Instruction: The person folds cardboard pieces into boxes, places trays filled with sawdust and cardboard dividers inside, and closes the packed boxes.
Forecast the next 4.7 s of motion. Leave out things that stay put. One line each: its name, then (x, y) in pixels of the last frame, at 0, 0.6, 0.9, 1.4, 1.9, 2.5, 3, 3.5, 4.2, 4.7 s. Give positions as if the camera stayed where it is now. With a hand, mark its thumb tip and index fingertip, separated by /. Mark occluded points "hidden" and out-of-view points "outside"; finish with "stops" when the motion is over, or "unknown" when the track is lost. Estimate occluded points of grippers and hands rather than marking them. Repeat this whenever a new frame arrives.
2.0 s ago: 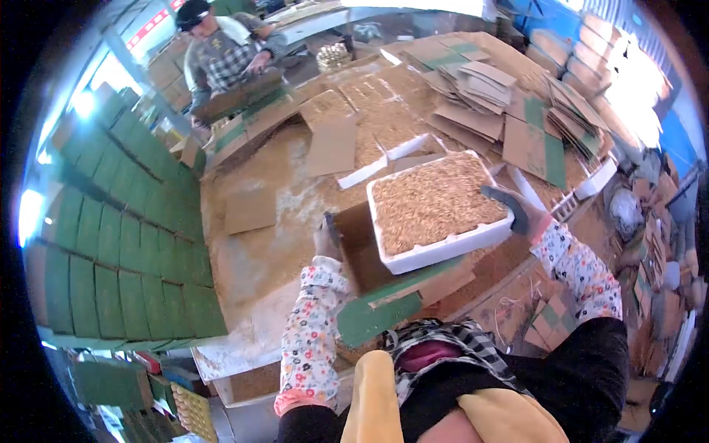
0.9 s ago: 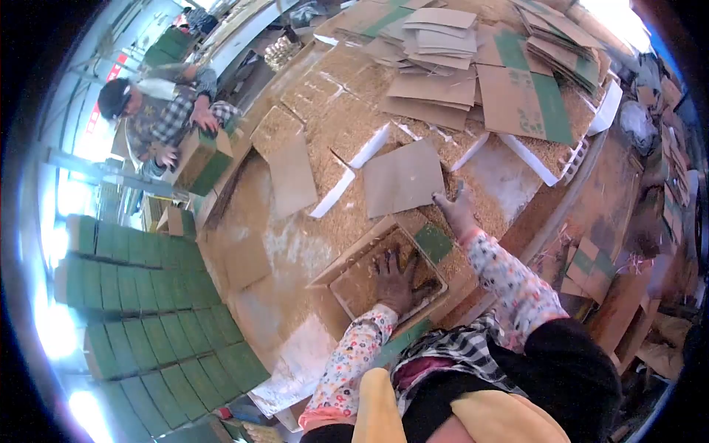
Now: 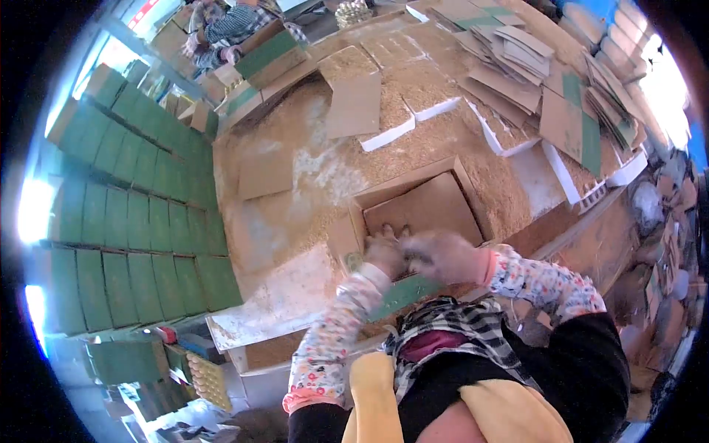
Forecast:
green and brown cardboard box: (419, 227) (419, 231) (389, 240) (258, 322) stops
green and brown cardboard box: (349, 249) (349, 249) (349, 249) (349, 249) (411, 239) (429, 222) (415, 254) (428, 220) (414, 245) (413, 230)
brown cardboard divider sheet: (423, 210) (388, 237) (370, 250) (252, 326) stops
left hand: (407, 249)/(405, 227) (391, 232)/(368, 227) (332, 278)/(339, 273) (351, 305)/(335, 297) (395, 240)/(368, 236) (340, 243)/(330, 231) (296, 233)/(301, 223) (397, 248)/(379, 242) (376, 237)/(353, 237) (358, 240)/(338, 225)
right hand: (416, 265)/(405, 234) (452, 213)/(449, 192) (436, 216)/(430, 215) (332, 301)/(331, 279) (446, 253)/(456, 231) (516, 158)/(517, 150) (504, 184)/(511, 167) (474, 158)/(473, 143) (455, 230)/(454, 208) (458, 202)/(457, 189)

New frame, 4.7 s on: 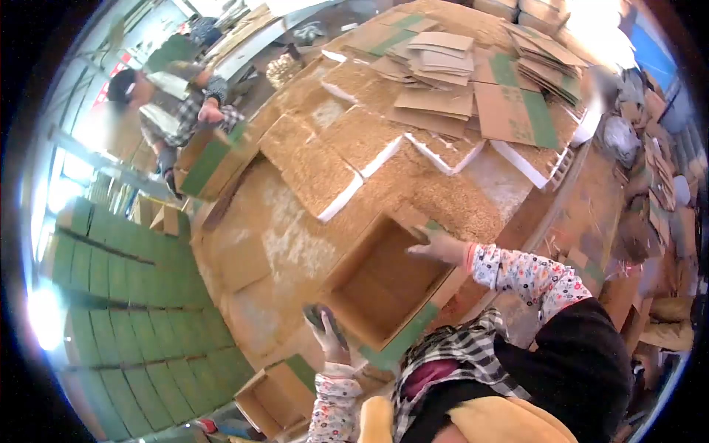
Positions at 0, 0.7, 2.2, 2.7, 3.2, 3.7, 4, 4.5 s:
green and brown cardboard box: (382, 286) (384, 263) (393, 268) (378, 285) (386, 263) (350, 303) (272, 409) (262, 412)
green and brown cardboard box: hidden (444, 254) (444, 254) (444, 254) (444, 254) (444, 254) (444, 254) (383, 297)
white foam tray of sawdust: (445, 142) (440, 140) (392, 265) hidden hidden hidden hidden hidden
brown cardboard divider sheet: (434, 102) (434, 102) (376, 110) (376, 263) (365, 275) (354, 286) (273, 404) hidden
left hand: (335, 313)/(314, 303) (326, 295)/(307, 281) (337, 268)/(325, 269) (384, 296)/(376, 277) (369, 284)/(351, 288) (263, 430)/(255, 424) (264, 434)/(274, 423) (351, 367)/(332, 364)
right hand: (415, 246)/(412, 232) (463, 144)/(463, 144) (400, 111)/(397, 108) (410, 286)/(396, 268) (415, 239)/(410, 222) (404, 291)/(396, 285) (300, 390)/(300, 378) (405, 321)/(407, 293)

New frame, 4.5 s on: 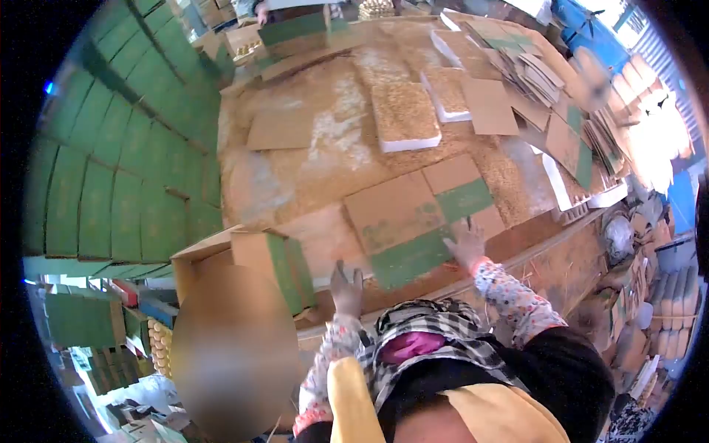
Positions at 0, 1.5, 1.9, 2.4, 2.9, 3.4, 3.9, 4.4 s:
green and brown cardboard box: (421, 219) (462, 205) (454, 203) (454, 178) (435, 199) (403, 200) (392, 211) (430, 196)
white foam tray of sawdust: (404, 115) (404, 115) (404, 115) (404, 115) (404, 115) (407, 109) (402, 129) (434, 121)
left hand: (360, 274)/(339, 263) (459, 234)/(438, 225) (434, 216)/(384, 188) (428, 231)/(408, 202) (387, 198)/(366, 185) (349, 214)/(331, 198) (343, 229)/(323, 214) (361, 177)/(357, 172)
right hand: (441, 246)/(453, 222) (487, 153)/(487, 140) (493, 162)/(481, 151) (492, 180)/(482, 177) (450, 135)/(450, 147) (411, 126)/(413, 134) (428, 136)/(430, 137) (498, 120)/(484, 121)

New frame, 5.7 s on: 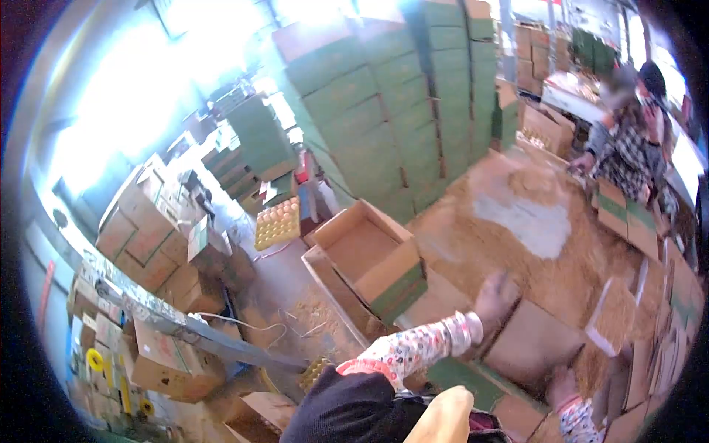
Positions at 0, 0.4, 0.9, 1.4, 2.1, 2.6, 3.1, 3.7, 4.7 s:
green and brown cardboard box: (399, 301) (399, 301) (399, 301) (399, 301) (399, 301) (399, 301) (383, 301) (379, 297) (423, 300)
green and brown cardboard box: (363, 255) (363, 255) (363, 255) (351, 252) (409, 286) (409, 286) (369, 279) (373, 279) (412, 284)
green and brown cardboard box: (515, 360) (519, 366) (522, 360) (483, 297) (372, 238) (372, 238) (363, 233) (368, 231) (373, 229)
green and brown cardboard box: (518, 415) (518, 415) (518, 415) (518, 415) (503, 372) (539, 315) (472, 253) (578, 376) (543, 368)
brown cardboard divider sheet: (360, 249) (360, 249) (360, 249) (373, 259) hidden hidden hidden hidden hidden
brown cardboard divider sheet: (532, 346) (528, 340) (519, 346) (458, 277) (357, 222) (357, 222) (354, 226) (359, 223) (367, 225)
left hand: (517, 290)/(516, 282) (515, 355)/(524, 345) (507, 341)/(498, 321) (305, 240)/(321, 237) (431, 360)/(428, 360) (454, 319)/(465, 318) (383, 303)/(348, 281) (396, 307)/(365, 286) (518, 329)/(527, 319)
right hand: (548, 377)/(544, 372) (529, 370)/(536, 352) (553, 367)/(552, 361) (499, 351)/(498, 337) (479, 408)/(506, 400) (578, 369)/(588, 356) (480, 255)/(486, 252) (580, 371)/(587, 363) outside/(594, 436)

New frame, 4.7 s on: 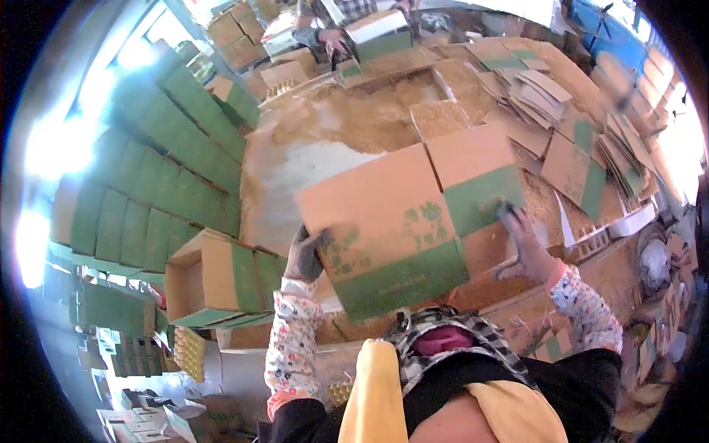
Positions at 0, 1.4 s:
green and brown cardboard box: (412, 221) (400, 253)
left hand: (324, 232)/(327, 218) (370, 246)/(337, 241)
right hand: (501, 256)/(514, 207) (465, 205)/(445, 206)

